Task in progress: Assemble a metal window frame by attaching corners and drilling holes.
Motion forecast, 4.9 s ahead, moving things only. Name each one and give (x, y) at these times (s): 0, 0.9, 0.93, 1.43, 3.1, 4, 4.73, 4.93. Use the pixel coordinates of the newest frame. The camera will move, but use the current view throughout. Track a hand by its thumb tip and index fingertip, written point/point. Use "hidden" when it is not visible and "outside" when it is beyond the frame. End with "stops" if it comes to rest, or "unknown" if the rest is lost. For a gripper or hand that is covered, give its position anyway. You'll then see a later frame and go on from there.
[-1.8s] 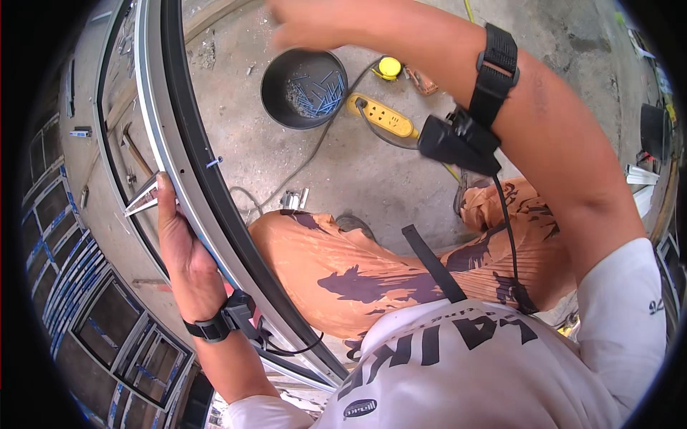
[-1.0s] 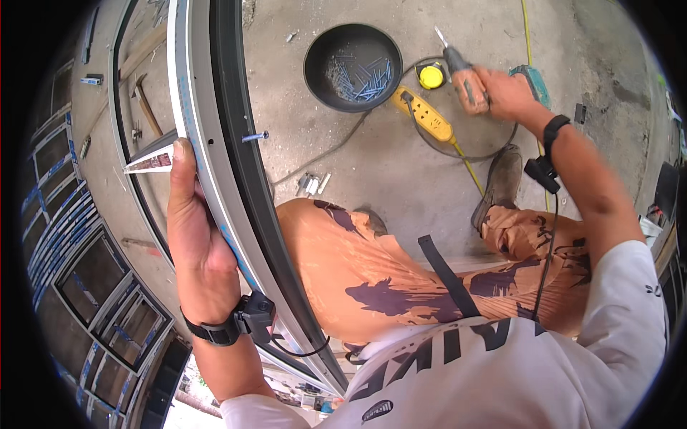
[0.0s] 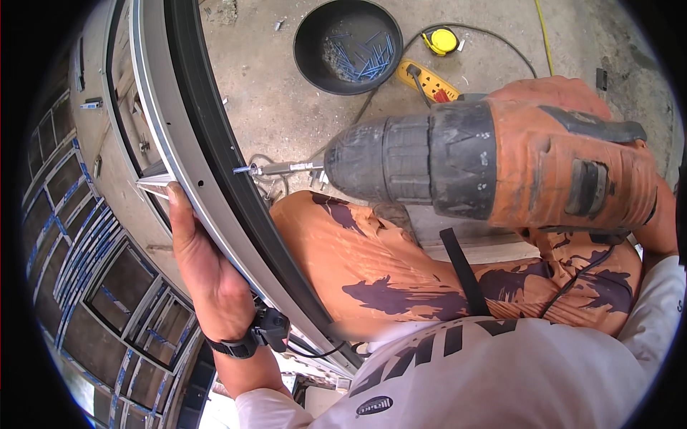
orange cordless drill: (505, 163) (489, 160) (488, 160) (488, 179) (481, 48) (494, 75) stops
black bowl of blue screws: (348, 46) (348, 46) (348, 46) (348, 46) (348, 46) (341, 120) (348, 120) (348, 120)
blue screw: (245, 169) (239, 168) (239, 168) (239, 167) (197, 228) stops
left hand: (175, 187)/(202, 166) (163, 190)/(199, 169) (163, 191)/(199, 169) (162, 190)/(198, 168) (164, 197)/(201, 178) (150, 206)/(197, 177) (144, 226)/(200, 202) (155, 226)/(203, 203)
right hand: (526, 170)/(498, 111) (545, 156)/(472, 104) (545, 147)/(468, 100) (514, 181)/(454, 109) (495, 62)/(473, 17) (365, 125)/(360, 114) (328, 130)/(327, 125) (279, 115)/(277, 109)

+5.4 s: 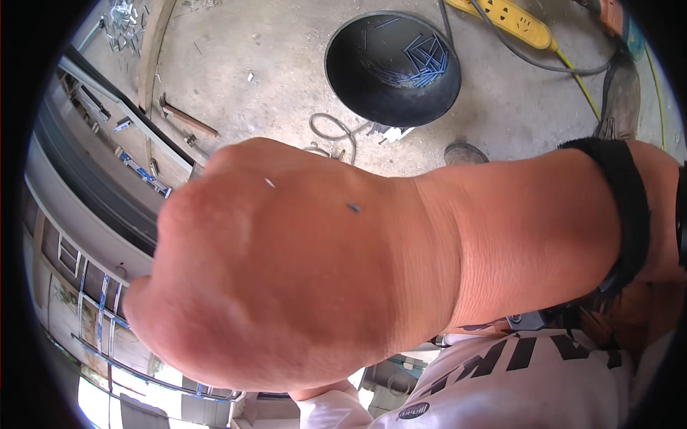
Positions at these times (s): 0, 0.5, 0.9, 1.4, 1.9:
left hand: (183, 272)/(226, 210) (182, 266)/(216, 209) (193, 270)/(212, 218) (189, 248)/(209, 202) (189, 231)/(214, 201)
right hand: (284, 286)/(260, 273) (292, 292)/(279, 283) (263, 285)/(249, 277) (236, 260)/(232, 244) outside

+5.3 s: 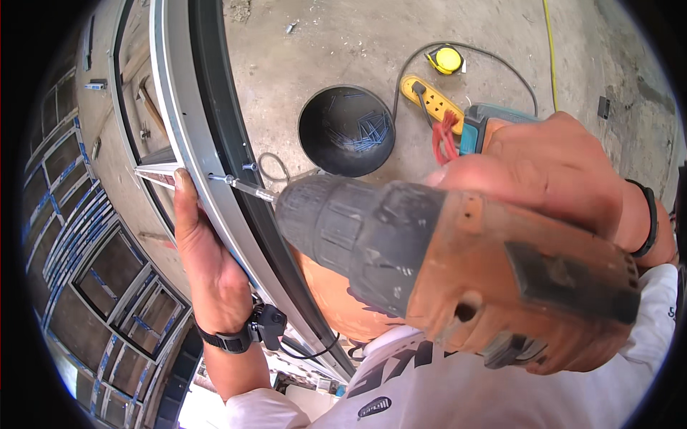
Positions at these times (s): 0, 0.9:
orange cordless drill: (472, 263) (458, 271)
blue screw: (219, 178) (231, 167)
right hand: (480, 222)/(448, 178) (450, 224)/(402, 172)

